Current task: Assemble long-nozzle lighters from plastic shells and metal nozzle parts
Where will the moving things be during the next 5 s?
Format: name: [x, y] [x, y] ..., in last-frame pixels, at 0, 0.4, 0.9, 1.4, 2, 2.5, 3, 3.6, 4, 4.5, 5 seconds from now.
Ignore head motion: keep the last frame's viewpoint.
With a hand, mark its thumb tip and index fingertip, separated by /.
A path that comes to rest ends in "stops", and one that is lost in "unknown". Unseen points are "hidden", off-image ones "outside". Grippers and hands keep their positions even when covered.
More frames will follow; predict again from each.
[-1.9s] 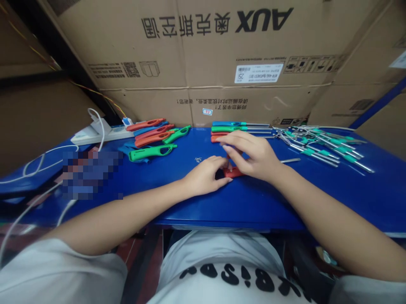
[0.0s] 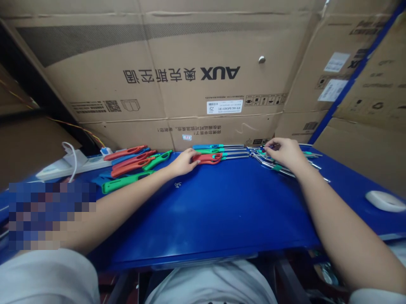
orange-red lighter shell base half: [131, 170] [131, 170] [131, 170] [137, 160] [134, 155] [203, 186] [206, 187] [214, 197] [215, 203] [217, 198] [216, 196]
orange-red lighter shell cover half: [131, 167] [131, 167] [131, 167] [139, 157] [134, 152] [203, 183] [206, 182] [209, 184] [212, 182] stops
left hand: [199, 161]/[202, 156] [199, 160]/[201, 156] [197, 161]/[198, 156] [150, 162]/[146, 155] [137, 164]/[125, 166] [203, 191]/[201, 185] [201, 193]/[201, 181] [200, 188]/[201, 182] [207, 191]/[207, 189] [209, 206]/[209, 198] [207, 201]/[208, 195]
right hand: [267, 150]/[265, 150] [262, 166]/[263, 162] [256, 167]/[267, 168] [259, 154]/[264, 156] [253, 151]/[253, 152] [216, 189]/[218, 185] [221, 181]/[223, 182] [221, 188]/[230, 192] [239, 164]/[250, 170] [270, 166]/[271, 165] [269, 157]/[270, 158]

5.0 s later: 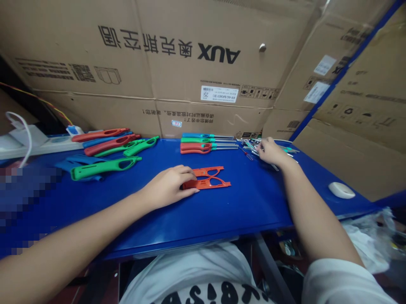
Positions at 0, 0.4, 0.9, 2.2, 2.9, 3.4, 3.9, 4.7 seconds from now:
metal nozzle with teal collar and wires: hidden hidden [264, 146] [202, 175] [204, 180] [205, 180] [207, 178] [206, 182]
left hand: [197, 189]/[197, 183] [197, 188]/[196, 183] [194, 187]/[195, 183] [202, 179]/[202, 174] [198, 182]/[202, 174] [199, 183]/[203, 179] [203, 183]/[202, 180] [206, 183]/[203, 181]
right hand: [256, 150]/[257, 151] [264, 137]/[263, 136] [250, 138]/[265, 150] [208, 179]/[201, 178] [206, 184]/[203, 186] [208, 183]/[205, 184] [210, 180]/[204, 178] [213, 178]/[199, 179]

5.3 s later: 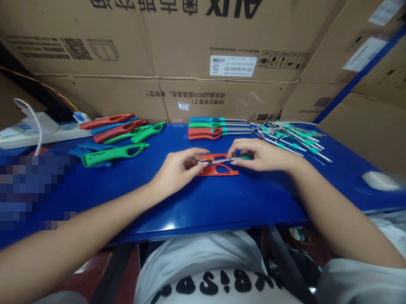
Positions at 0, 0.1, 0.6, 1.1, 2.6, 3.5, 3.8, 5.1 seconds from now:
metal nozzle with teal collar and wires: [240, 158] [244, 161] [241, 167] [238, 172] [238, 174] [239, 175] [248, 178] [233, 171]
left hand: [209, 165]/[208, 154] [210, 164]/[209, 158] [209, 166]/[212, 164] [210, 169]/[213, 169] [205, 173]/[208, 176] [206, 172]/[210, 175] [208, 174]/[211, 175] [202, 173]/[207, 176]
right hand: [233, 163]/[229, 161] [234, 167]/[231, 165] [238, 170]/[234, 169] [240, 174]/[238, 173] [241, 171]/[240, 181] [243, 170]/[243, 179] [240, 180]/[240, 182] [233, 176]/[226, 170]

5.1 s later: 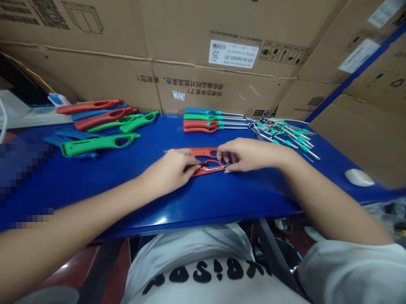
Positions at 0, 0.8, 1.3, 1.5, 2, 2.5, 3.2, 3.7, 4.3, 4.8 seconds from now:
metal nozzle with teal collar and wires: [228, 166] [221, 167] [218, 167] [218, 168] [225, 165] [225, 166] [223, 165] stops
left hand: [197, 167]/[202, 170] [197, 169]/[198, 174] [201, 175]/[199, 171] [198, 176]/[198, 171] [199, 177]/[197, 173] [203, 183]/[213, 169] [204, 175]/[208, 173] [203, 176]/[207, 174] stops
right hand: [228, 171]/[222, 164] [218, 173]/[221, 168] [217, 173]/[219, 167] [218, 173]/[219, 166] [226, 174]/[222, 171] [217, 175]/[222, 171] [216, 175]/[216, 169] stops

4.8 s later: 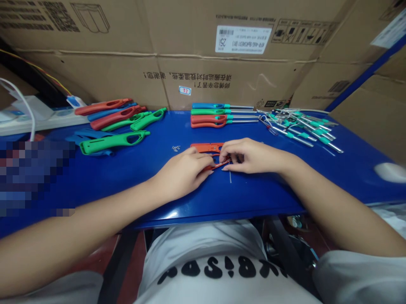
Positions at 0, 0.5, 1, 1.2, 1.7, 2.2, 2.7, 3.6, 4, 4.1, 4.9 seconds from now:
metal nozzle with teal collar and wires: [231, 160] [231, 162] [230, 162] [230, 162] [230, 162] [247, 157] [247, 158] [249, 161] stops
left hand: [211, 171]/[213, 170] [210, 171]/[213, 170] [211, 169]/[217, 171] [211, 169]/[217, 171] [210, 169]/[215, 171] [209, 167]/[214, 169] [206, 167]/[214, 164] [205, 165]/[213, 162] [205, 165]/[213, 162] [204, 166]/[213, 162] [211, 169]/[219, 157]
right hand: [225, 170]/[223, 166] [226, 170]/[222, 167] [225, 172]/[219, 168] [224, 173]/[219, 167] [225, 173]/[219, 168] [252, 128]/[249, 124] [286, 126]/[283, 125] [287, 125]/[281, 123] [291, 130]/[285, 122] [290, 130]/[286, 121] [235, 136]/[241, 134]

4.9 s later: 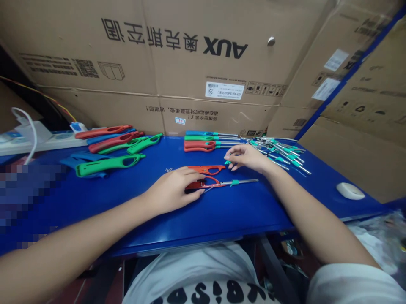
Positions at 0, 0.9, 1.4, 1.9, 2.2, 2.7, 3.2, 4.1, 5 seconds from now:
metal nozzle with teal collar and wires: [235, 182] [219, 184] hidden hidden hidden hidden [231, 180] stops
small teal plastic trigger: [227, 163] [205, 170] [209, 181] [206, 184] [205, 185] [205, 185] [209, 186] [206, 183] [208, 182]
left hand: [202, 190]/[209, 179] [202, 175]/[202, 179] [199, 188]/[202, 180] [200, 191]/[200, 185] [200, 192]/[200, 184] [201, 191]/[203, 179] [198, 194]/[208, 187] [195, 189]/[200, 187] [195, 188]/[201, 185]
right hand: [222, 160]/[227, 158] [205, 173]/[206, 174] [216, 182]/[216, 185] [214, 184]/[215, 187] [214, 185]/[215, 189] [214, 187]/[213, 190] [265, 145]/[264, 145] unknown

